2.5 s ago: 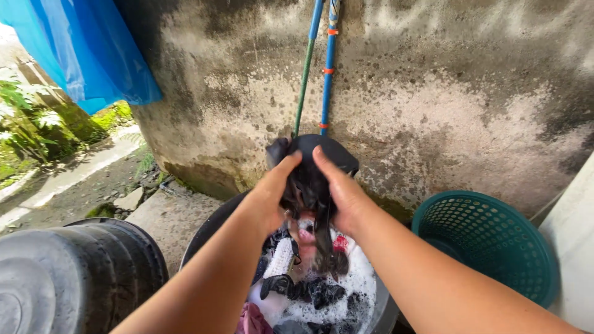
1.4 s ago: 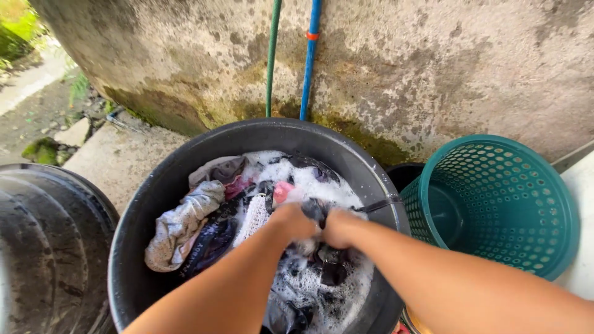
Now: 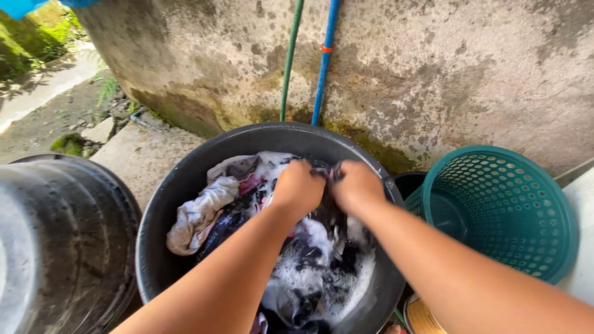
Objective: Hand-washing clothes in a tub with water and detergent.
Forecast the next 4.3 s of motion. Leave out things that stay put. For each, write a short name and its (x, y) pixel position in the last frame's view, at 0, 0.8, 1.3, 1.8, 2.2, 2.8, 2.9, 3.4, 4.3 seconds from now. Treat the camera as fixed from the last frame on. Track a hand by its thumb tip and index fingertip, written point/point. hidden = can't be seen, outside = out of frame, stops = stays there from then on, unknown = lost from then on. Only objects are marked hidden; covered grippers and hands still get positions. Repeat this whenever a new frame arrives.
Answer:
black bra: (328, 197) (312, 237) (312, 241) (349, 80) (364, 28) (313, 20) (308, 35) (298, 134) (321, 2)
brown bra: (322, 251) (322, 251) (322, 251) (337, 248) outside (291, 272) (280, 274) (346, 280) (295, 222)
left hand: (318, 177)/(310, 175) (292, 214)/(292, 210) (292, 228)/(289, 227) outside outside outside outside outside (281, 116)/(283, 103)
right hand: (335, 186)/(334, 178) (306, 217)/(306, 203) (313, 226)/(306, 221) (364, 29)/outside outside outside (391, 0)/outside (291, 104)/(282, 78) outside

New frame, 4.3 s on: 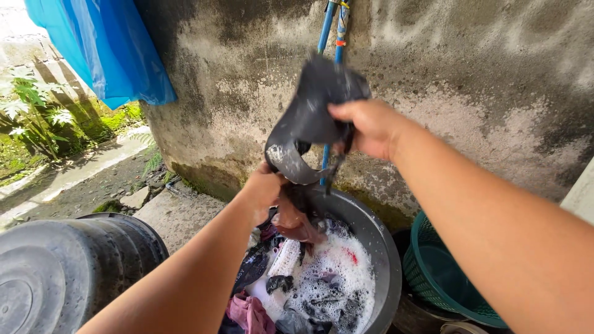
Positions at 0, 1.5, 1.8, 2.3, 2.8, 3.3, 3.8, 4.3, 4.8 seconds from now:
black bra: (311, 116) (326, 247) (320, 258) (335, 240) (325, 238) (341, 254) (339, 262) stops
brown bra: (297, 223) (249, 187) (272, 213) (289, 271) (288, 269) (300, 269) (305, 276) (306, 283) (308, 274)
left hand: (291, 172)/(293, 165) (265, 61)/(272, 68) (306, 102)/(308, 103) (291, 189)/(295, 192) (297, 175)/(296, 182) (303, 174)/(300, 188) (311, 179)/(304, 190) (306, 217)/(305, 217) (286, 196)/(282, 192)
right hand: (329, 112)/(320, 115) (336, 232)/(328, 224) (299, 163)/(298, 165) (309, 193)/(307, 190) (311, 182)/(311, 183) (322, 193)/(316, 198) (328, 212)/(328, 212) (329, 208)/(328, 209) (343, 204)/(342, 204)

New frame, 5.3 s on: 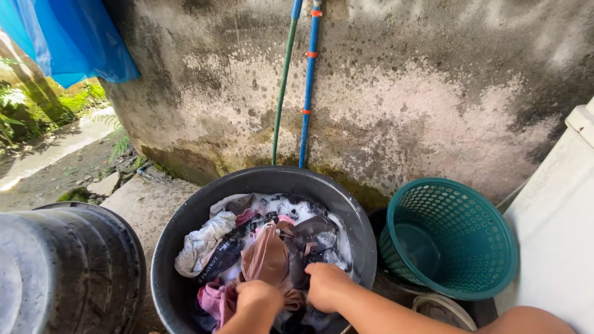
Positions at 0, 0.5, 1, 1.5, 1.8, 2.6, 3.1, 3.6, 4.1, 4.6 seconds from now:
black bra: (306, 243) (325, 202) (309, 134) (289, 92) (263, 89) (282, 130) (283, 120) (310, 137) (299, 161) (303, 189)
brown bra: (266, 260) (274, 196) (243, 112) (238, 143) (235, 153) (270, 178) (262, 167) (296, 193) (280, 223) (221, 130)
left hand: (288, 299)/(259, 299) (253, 164)/(254, 171) (233, 33)/(234, 24) (210, 50)/(204, 59) (227, 16)/(229, 37) (271, 85)/(273, 88) (279, 75)/(278, 79) (298, 81)/(310, 81) (265, 133)/(289, 158) (219, 57)/(233, 70)
right hand: (313, 299)/(312, 275) (324, 165)/(327, 161) (321, 44)/(313, 60) (297, 7)/(287, 20) (286, 1)/(281, 8) (287, 114)/(302, 116) (302, 126)/(324, 81) (306, 103)/(310, 100) (315, 112)/(306, 117) (302, 146)/(302, 146)

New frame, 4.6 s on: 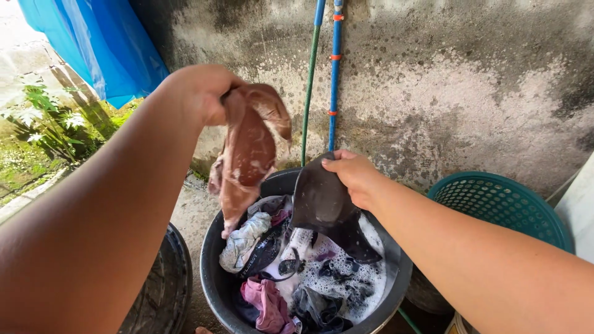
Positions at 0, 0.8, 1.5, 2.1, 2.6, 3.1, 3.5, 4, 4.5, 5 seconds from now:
black bra: (325, 202) (291, 192) (314, 185) (328, 210) (340, 235) (351, 267) (348, 231) (336, 237) (325, 242) (322, 215)
brown bra: (247, 148) (321, 171) (315, 108) (319, 141) (328, 246) (333, 225) (344, 194) (327, 240) (319, 197) (321, 246)
left hand: (244, 84)/(256, 93) (323, 162)/(290, 152) (305, 104)/(307, 110) (322, 126)/(315, 136) (325, 252)/(317, 233) (321, 225)/(321, 221) (334, 177)/(325, 168) (318, 245)/(315, 244) (314, 201)/(305, 193) (320, 242)/(313, 235)
right hand: (323, 161)/(322, 160) (310, 122)/(305, 126) (319, 99)/(317, 112) (331, 126)/(323, 146) (336, 257)/(337, 230) (331, 236)/(347, 223) (335, 192)/(340, 186) (334, 241)/(337, 251) (313, 215)/(336, 190) (327, 248)/(338, 247)

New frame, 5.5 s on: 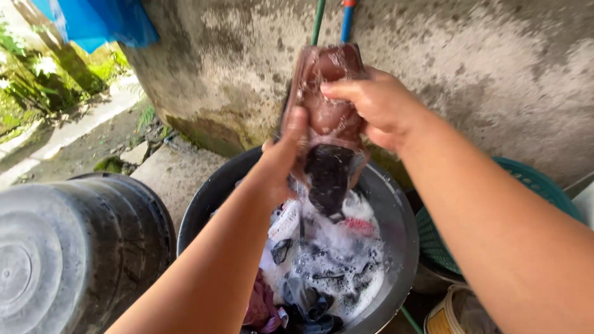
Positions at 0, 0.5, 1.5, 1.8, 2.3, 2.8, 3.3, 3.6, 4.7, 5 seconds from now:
black bra: (328, 176) (302, 145) (333, 92) (337, 73) hidden hidden hidden hidden hidden hidden
brown bra: (327, 102) (322, 98) (338, 114) (362, 104) (513, 166) (484, 213) (459, 255) stops
dark gray-black bra: hidden hidden hidden hidden hidden hidden hidden (317, 258) (330, 165) (340, 88)
light gray underwear: (230, 217) (230, 217) (230, 217) (230, 217) (230, 217) (230, 217) (230, 217) (230, 217) (245, 212) (245, 209)
left hand: (303, 112)/(283, 136) (291, 91)/(318, 95) (351, 125)/(340, 124) (385, 102)/(364, 97) (534, 153)/(498, 126) (404, 184)/(388, 172) (287, 261)/(276, 249) (288, 276)/(277, 266) (250, 192)/(245, 184) (275, 182)/(257, 185)
right hand: (322, 94)/(320, 82) (316, 94)/(307, 98) (340, 114)/(320, 113) (389, 74)/(366, 79) (586, 176)/(536, 172) (440, 182)/(442, 187) (301, 271)/(316, 246) (319, 257)/(321, 248) (350, 151)/(341, 148) (360, 35)/(345, 34)

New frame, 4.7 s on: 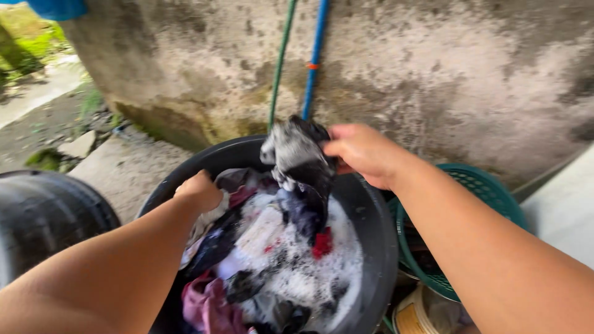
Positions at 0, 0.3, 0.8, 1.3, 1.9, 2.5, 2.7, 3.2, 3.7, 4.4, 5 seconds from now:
dark gray-black bra: (302, 167) (314, 81) (292, 190) (294, 262) (319, 167) (307, 262) (317, 224) (323, 73) (345, 98) (331, 236) (302, 216)
pale pink bra: hidden hidden hidden hidden (245, 280) (243, 289) (243, 286) (220, 157) (281, 156) (286, 229) (284, 233)
bunch of pink and dark underwear: (212, 304) (212, 304) (212, 304) (222, 299) (222, 158) (208, 195) stops
light gray underwear: (206, 221) (205, 221) outside stops
left hand: (211, 195)/(205, 187) (240, 185)/(219, 188) (279, 251)/(264, 242) (240, 285)/(237, 270) (221, 121)/(204, 108) (247, 275)/(237, 288) (248, 237)/(235, 240) outside outside/(261, 10) (305, 251)/(306, 215) (307, 252)/(300, 239)
right hand: (323, 151)/(313, 147) (338, 18)/(320, 16) (304, 159)/(312, 154) (311, 281)/(310, 266) (316, 134)/(322, 124) (295, 255)/(301, 249) (305, 200)/(306, 196) outside outside (315, 245)/(317, 222) (297, 171)/(295, 194)

